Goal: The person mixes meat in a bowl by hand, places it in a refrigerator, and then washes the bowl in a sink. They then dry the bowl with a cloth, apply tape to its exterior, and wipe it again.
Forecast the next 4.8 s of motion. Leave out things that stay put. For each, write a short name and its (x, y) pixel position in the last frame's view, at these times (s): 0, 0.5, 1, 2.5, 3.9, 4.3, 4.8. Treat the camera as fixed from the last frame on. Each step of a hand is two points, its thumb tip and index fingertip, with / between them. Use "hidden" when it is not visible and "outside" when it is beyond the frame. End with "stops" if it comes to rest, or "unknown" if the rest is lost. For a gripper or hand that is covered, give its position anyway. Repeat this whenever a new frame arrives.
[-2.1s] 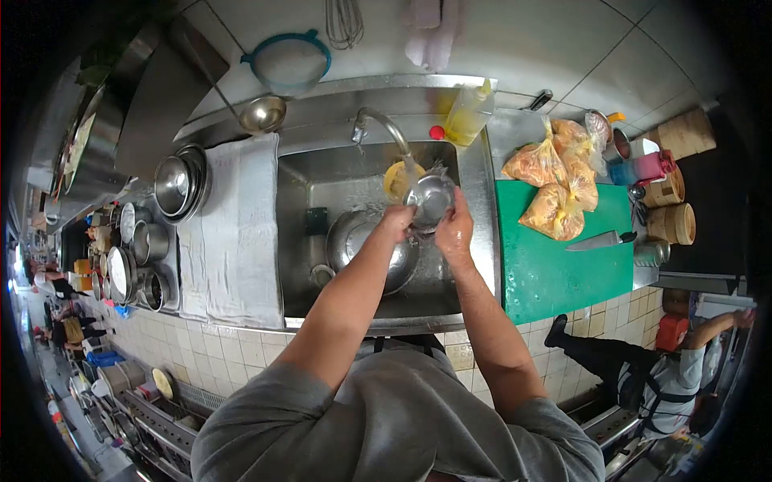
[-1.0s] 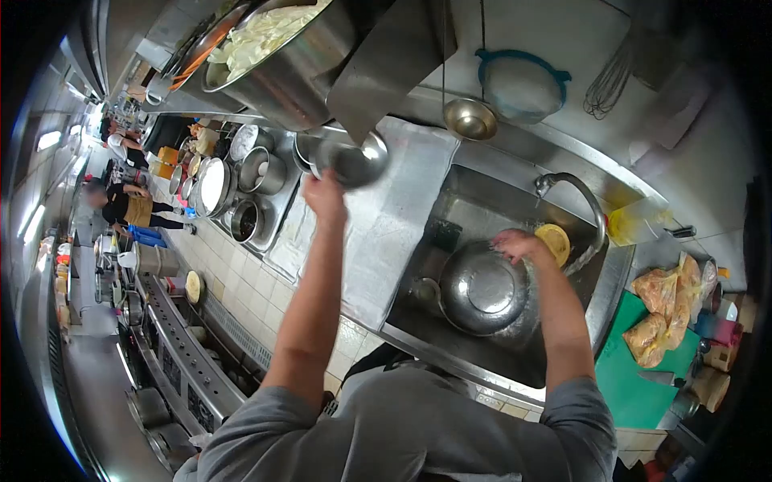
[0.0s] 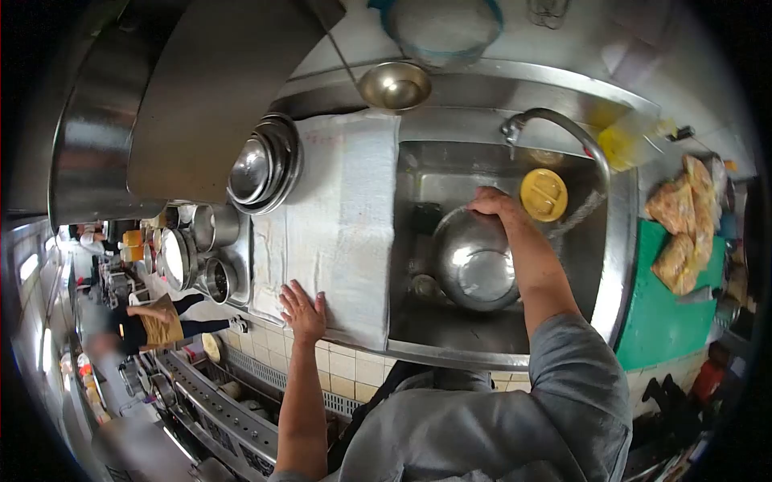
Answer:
large steel mixing bowl: (479, 257) (483, 305) (519, 271) (536, 247) (517, 267) (532, 275) (548, 260)
left hand: (322, 296)/(292, 282) (463, 275)/(453, 275) (456, 299)/(457, 292) (533, 292)/(537, 263) (457, 280)/(460, 269) (515, 214)/(508, 201) (520, 243)/(517, 238)
right hand: (471, 208)/(479, 206) (501, 323)/(500, 315) (577, 185)/(567, 187) (592, 278)/(603, 254) (580, 206)/(581, 194) (581, 262)/(573, 233) (580, 219)/(576, 210)

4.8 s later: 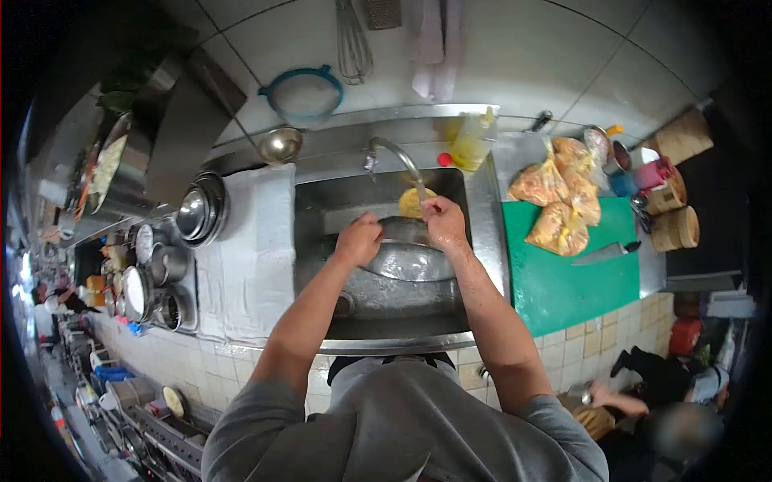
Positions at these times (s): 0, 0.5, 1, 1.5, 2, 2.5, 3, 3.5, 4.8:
large steel mixing bowl: (408, 249) (334, 273) (318, 275) (274, 310) (338, 389) (365, 345) (576, 418) (649, 461) hidden
left hand: (379, 240)/(378, 237) (303, 307)/(302, 310) (281, 305)/(282, 308) (195, 323)/(195, 328) (225, 400)/(223, 399) (247, 385)/(241, 356) (500, 436)/(516, 425) (481, 439)/(491, 421) (408, 372)/(406, 358)
right hand: (422, 211)/(420, 206) (362, 160)/(367, 168) (428, 206)/(420, 197) (469, 330)/(478, 315) (514, 383)/(516, 374) (543, 441)/(548, 438) (560, 449)/(571, 423) outside unknown

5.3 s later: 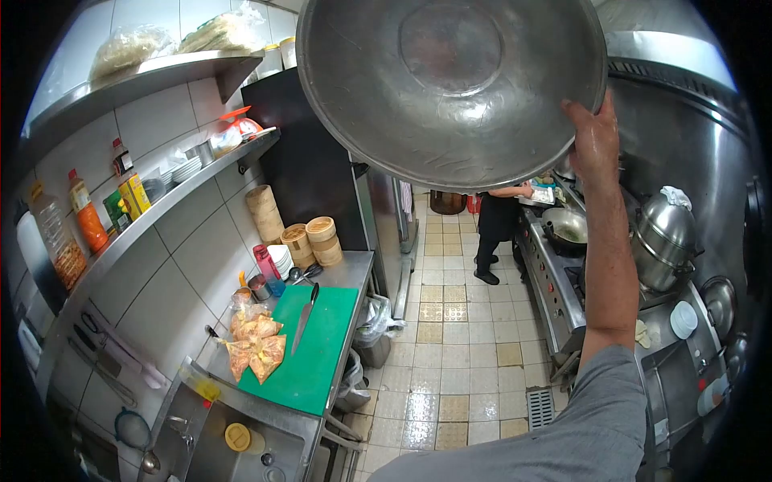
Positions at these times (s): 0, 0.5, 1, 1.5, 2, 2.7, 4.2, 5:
large steel mixing bowl: (435, 87) (425, 95) (278, 325) (255, 477) outside hidden (105, 392) outside
pale lavender towel: (133, 359) (133, 359) (133, 359) (133, 359) (133, 359) (133, 359) (114, 361) (116, 357)

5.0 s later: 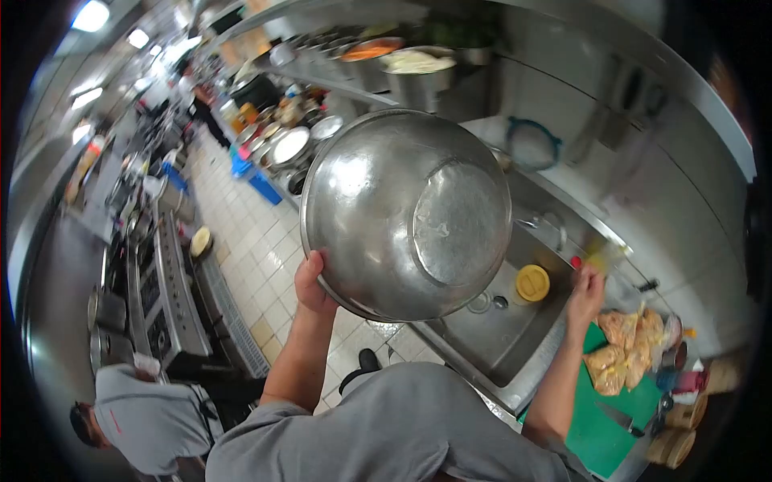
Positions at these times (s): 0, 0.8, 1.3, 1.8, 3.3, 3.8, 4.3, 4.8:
large steel mixing bowl: (407, 216) (171, 260) (161, 213) (158, 189) (206, 111) (219, 104) stops
white paper towel: hidden hidden hidden hidden (224, 80) (236, 77) (215, 86) (206, 94)
left hand: (303, 255)/(337, 234) (167, 279)/(171, 273) (154, 243)/(161, 237) (157, 202)/(163, 199) (198, 122)/(201, 121) (210, 113)/(212, 115) (208, 108)/(211, 108) (211, 105)/(218, 95)
right hand: (583, 268)/(580, 268) (333, 333)/(343, 340) (278, 248)/(283, 251) (193, 194)/(194, 200) (220, 100)/(221, 101) (239, 84)/(241, 84) (220, 92)/(221, 90) (210, 101)/(213, 98)

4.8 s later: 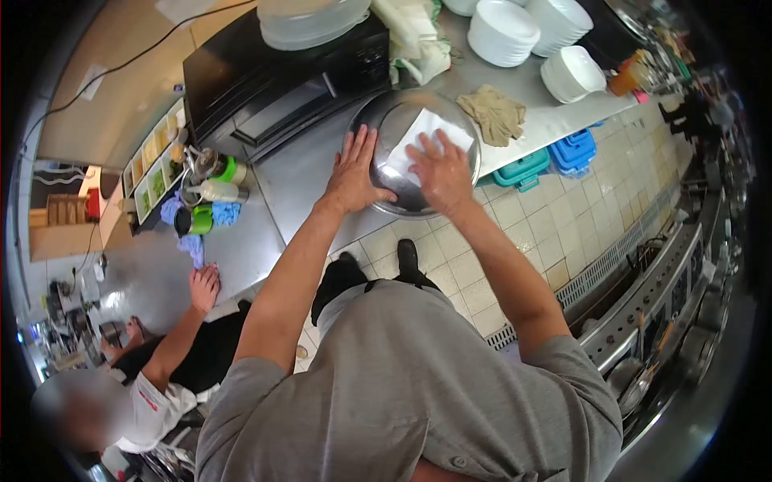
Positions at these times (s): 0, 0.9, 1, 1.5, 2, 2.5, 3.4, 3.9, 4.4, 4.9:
white paper towel: (427, 142) (416, 157) (424, 166) (461, 161) (432, 162) (449, 197) hidden hidden (422, 129) (412, 189)
left hand: (390, 198)/(373, 131) (389, 183)/(393, 116) (389, 180)/(396, 115) unknown
right hand: (416, 169)/(413, 147) (410, 184)/(409, 166) (420, 188)/(414, 173) (467, 165)/(470, 153) (424, 181)/(426, 162) (460, 183)/(455, 168) (431, 150)/(432, 145) (538, 221)/(539, 214) (436, 145)/(430, 129) (420, 206)/(415, 184)

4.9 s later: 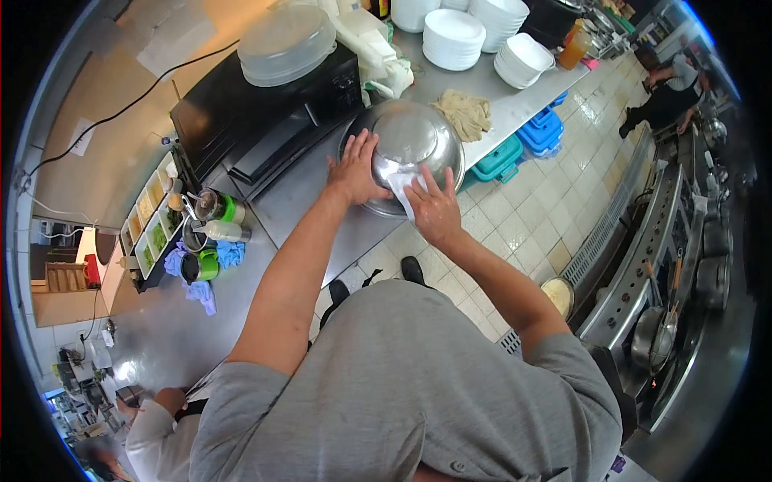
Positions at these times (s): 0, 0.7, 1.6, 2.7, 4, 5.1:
white paper towel: (405, 190) (338, 216) (300, 193) stops
translucent squeeze bottle: (222, 230) (222, 230) (222, 230) (211, 279) (197, 297) hidden
clear jar with green base: (216, 205) (216, 205) (216, 205) (219, 235) (216, 256) hidden
left hand: (386, 195)/(373, 135) (272, 302)/(257, 293) (190, 298)/(189, 297) (222, 284)/(212, 272) (198, 334)/(201, 328) (212, 195)/(216, 197)
right hand: (416, 202)/(407, 184) (333, 218)/(331, 214) (244, 220)/(238, 203) (226, 246)/(226, 223) (206, 202)/(211, 204) (226, 208)/(226, 211)

